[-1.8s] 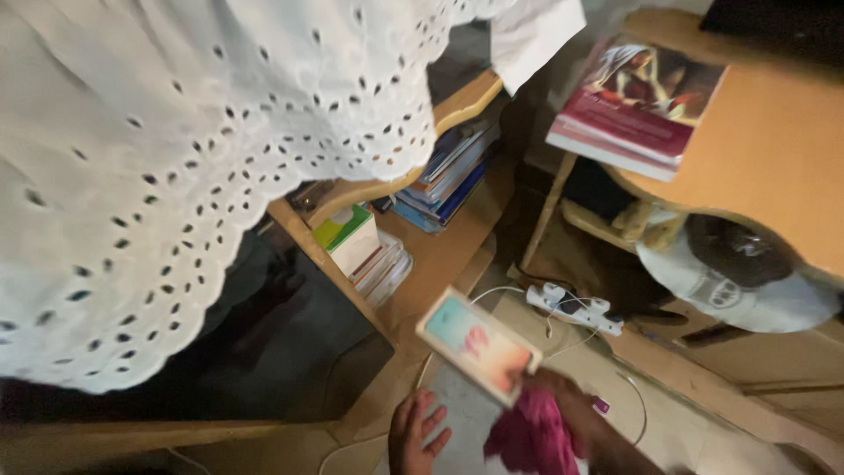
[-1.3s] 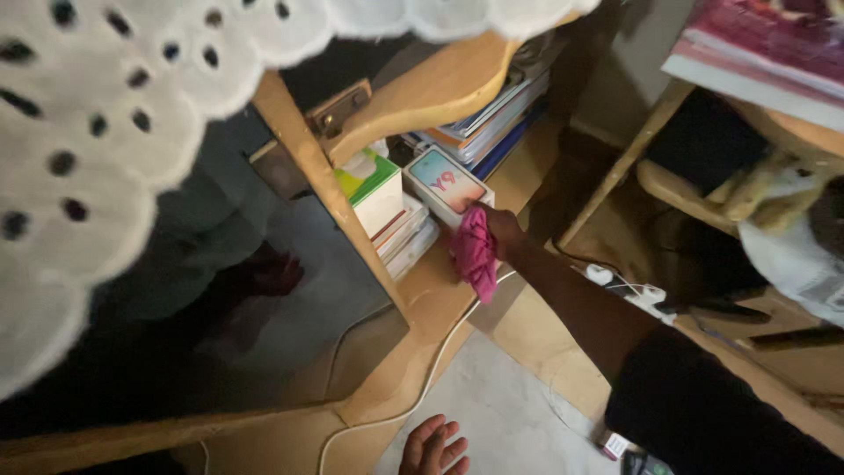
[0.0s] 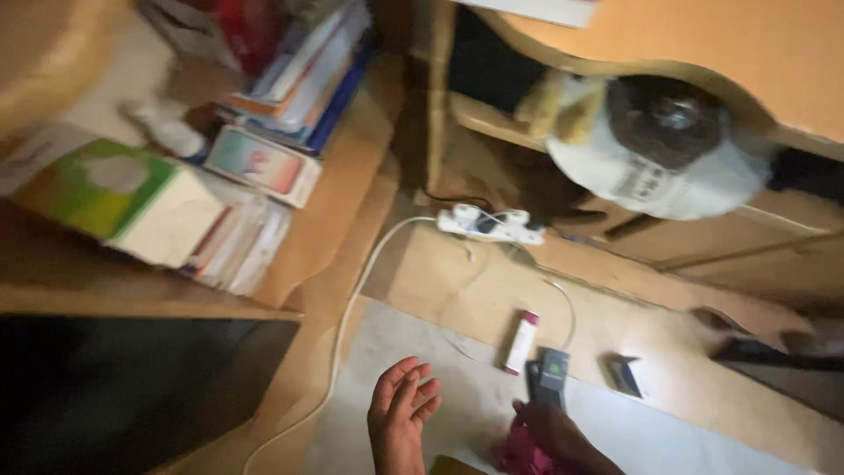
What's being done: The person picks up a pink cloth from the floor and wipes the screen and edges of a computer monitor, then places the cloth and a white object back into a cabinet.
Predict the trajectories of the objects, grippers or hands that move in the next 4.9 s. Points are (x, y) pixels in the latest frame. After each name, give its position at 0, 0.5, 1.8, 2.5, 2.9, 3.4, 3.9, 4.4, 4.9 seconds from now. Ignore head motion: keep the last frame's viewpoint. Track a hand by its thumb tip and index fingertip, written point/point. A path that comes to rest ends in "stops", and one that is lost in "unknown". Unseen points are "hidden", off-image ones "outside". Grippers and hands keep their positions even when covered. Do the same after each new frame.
pink cloth: (524, 453) (547, 415) (382, 390) (504, 421) (435, 465) (420, 457) (381, 245) (316, 176) (294, 192)
slim white and maroon box: (521, 342) (521, 342) (407, 352) (440, 396) (380, 372) (351, 368) (307, 168) (251, 111) (256, 121)
left hand: (411, 375)/(412, 363) (492, 406)/(486, 396) (413, 400)/(426, 372) (437, 419)/(445, 394) (356, 399)/(373, 372) (316, 395)/(349, 349) (331, 404)/(341, 387) (342, 399)/(341, 387) (353, 403)/(351, 393)
right hand: (520, 417)/(520, 423) (531, 369)/(541, 366) (406, 425)/(407, 392) (496, 339)/(466, 309) (428, 398)/(404, 400) (407, 409)/(393, 408) (360, 195)/(355, 203) (279, 123)/(281, 126) (260, 142)/(254, 131)

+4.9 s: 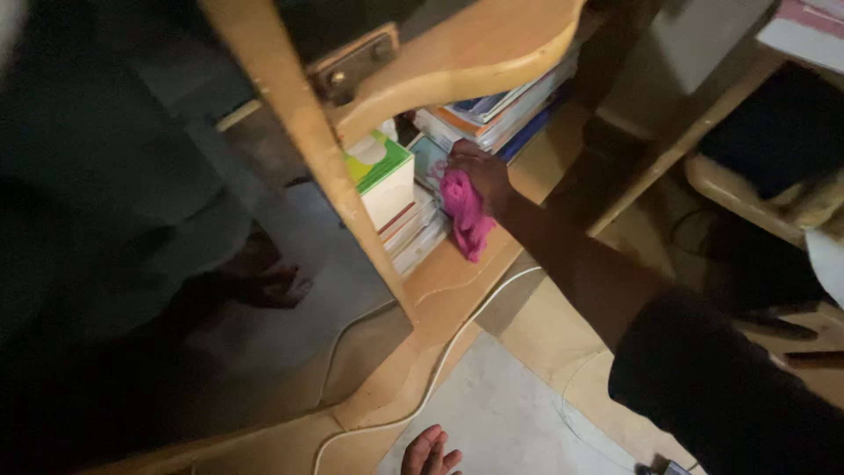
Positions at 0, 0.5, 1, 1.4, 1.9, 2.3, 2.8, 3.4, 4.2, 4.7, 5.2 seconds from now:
pink cloth: (466, 214) outside outside outside outside outside hidden hidden outside outside outside
left hand: (437, 447)/(433, 434) (472, 464)/(467, 450) outside outside outside outside outside outside unknown
right hand: (456, 158)/(453, 147) (573, 450)/(558, 445) outside outside outside outside unknown

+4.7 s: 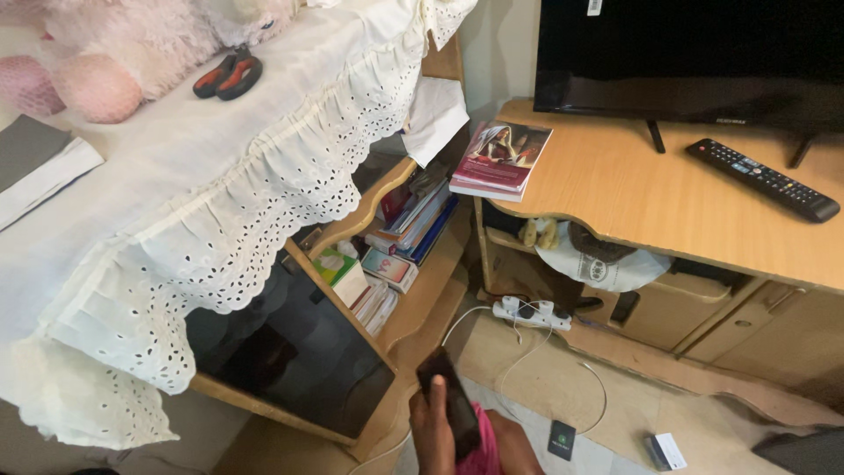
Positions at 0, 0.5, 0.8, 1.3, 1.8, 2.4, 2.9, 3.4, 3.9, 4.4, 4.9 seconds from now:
pink cloth: (480, 446) (459, 462) (487, 449) (481, 441) (458, 370) (409, 291) (397, 285) (508, 427) (560, 469) (557, 450) (550, 363)
black smartphone: (451, 401) (421, 394) (425, 384) (422, 391) (416, 321) (385, 258) (372, 255) (387, 265) stops
flat black phone battery: (562, 439) (562, 439) (562, 439) (562, 439) (562, 439) (562, 439) (562, 439) (562, 439) (563, 437) (541, 438) hidden
left hand: (438, 380)/(442, 384) (405, 373)/(401, 372) (400, 374)/(408, 359) (396, 388)/(405, 358) (379, 397)/(390, 389) (399, 398)/(404, 390) (406, 401)/(412, 395) (432, 408)/(436, 403) (494, 447)/(497, 443) (525, 435)/(518, 427) (516, 410)/(512, 404)
right hand: (481, 421)/(473, 416) (475, 443)/(470, 415) (480, 407)/(463, 441) (472, 411)/(463, 419) (447, 330)/(451, 332) (400, 262)/(402, 270) (392, 264)/(393, 265) (495, 402)/(495, 398) (546, 423)/(568, 424) (546, 420)/(551, 422) (547, 357)/(538, 358)

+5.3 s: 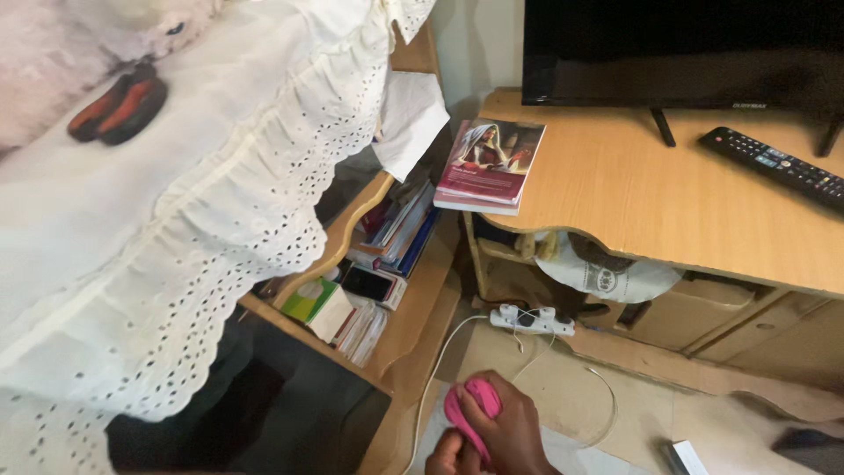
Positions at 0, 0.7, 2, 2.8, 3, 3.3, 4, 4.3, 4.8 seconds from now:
pink cloth: (472, 406) (469, 458) (432, 373) (410, 351) (512, 464) outside outside (615, 474) (537, 439)
flat black phone battery: hidden (444, 435) (405, 325) (367, 289) stops
small white and blue box: (686, 458) (686, 458) (686, 458) (686, 458) (686, 458) (686, 458) (664, 471) (579, 443) (490, 446)
left hand: (477, 436)/(477, 431) (455, 449)/(441, 428) (399, 471)/(405, 455) (405, 460)/(406, 452) (420, 466)/(424, 459) (471, 470)/(473, 466) (516, 468)/(510, 459) (515, 471)/(505, 457) (513, 453)/(480, 410)
right hand: (464, 396)/(472, 390) (470, 417)/(437, 424) (415, 347)/(418, 348) (409, 340)/(413, 341) (495, 441)/(495, 433) outside/(656, 461) (646, 459)/(669, 457) (594, 436)/(601, 441) (521, 388)/(505, 411)

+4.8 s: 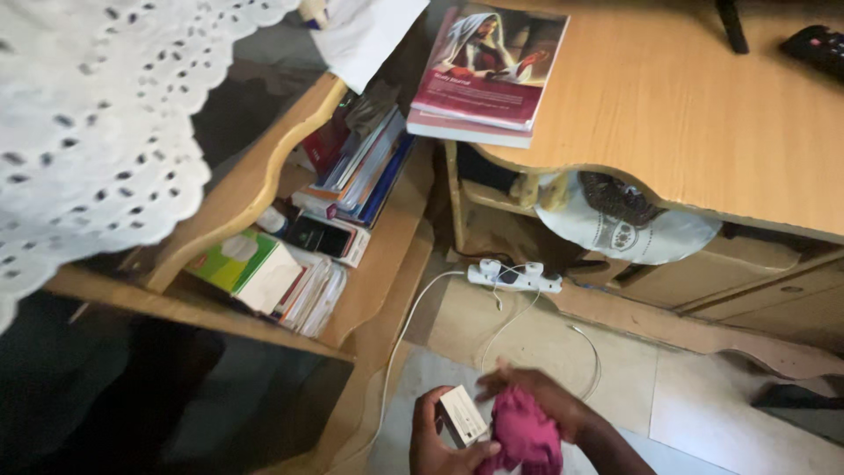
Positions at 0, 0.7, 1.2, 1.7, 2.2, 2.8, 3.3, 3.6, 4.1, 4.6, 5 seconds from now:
pink cloth: (525, 429) (498, 438) (477, 455) (462, 472) (464, 474) (487, 451) (428, 468) (403, 433) (368, 305) (337, 258) (379, 337)
small white and blue box: (462, 416) (452, 440) (442, 467) (418, 466) (416, 467) (370, 437) (369, 406) (353, 376) (323, 258) (298, 247) (282, 240)
left hand: (493, 442)/(451, 389) (461, 468)/(416, 412) outside/(425, 434) outside/(405, 424) outside/(392, 432) (408, 463)/(338, 419) (390, 423)/(324, 397) (369, 417)/(307, 382) (329, 423)/(295, 408) (323, 414)/(296, 406) (370, 413)/(353, 395)
right hand: (506, 364)/(483, 390) (444, 433)/(433, 397) (443, 393)/(427, 388) (459, 414)/(424, 431) (452, 464)/(445, 405) (480, 445)/(466, 414) (411, 410)/(396, 419) (383, 378)/(384, 387) (344, 261)/(357, 263) (307, 220)/(310, 219) (397, 317)/(389, 319)

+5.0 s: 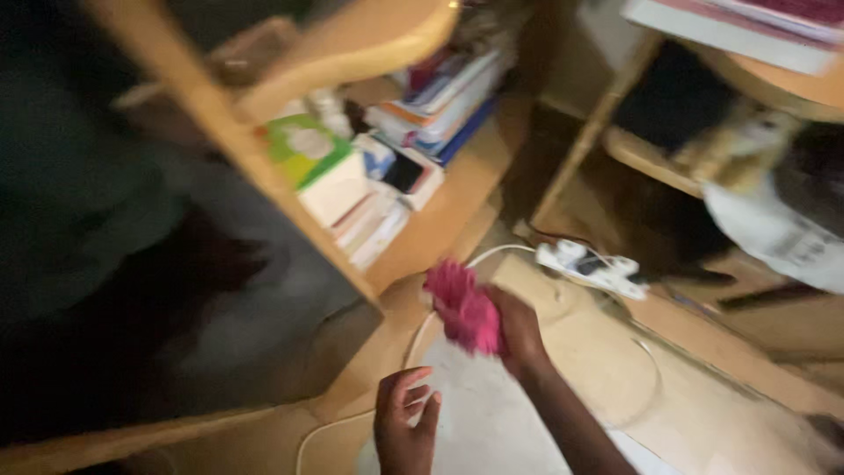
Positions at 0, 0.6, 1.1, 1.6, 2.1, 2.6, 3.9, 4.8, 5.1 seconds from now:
pink cloth: (464, 307) outside outside hidden outside outside outside outside outside
left hand: (443, 395)/(424, 368) outside outside unknown
right hand: (494, 290)/(480, 290) outside unknown

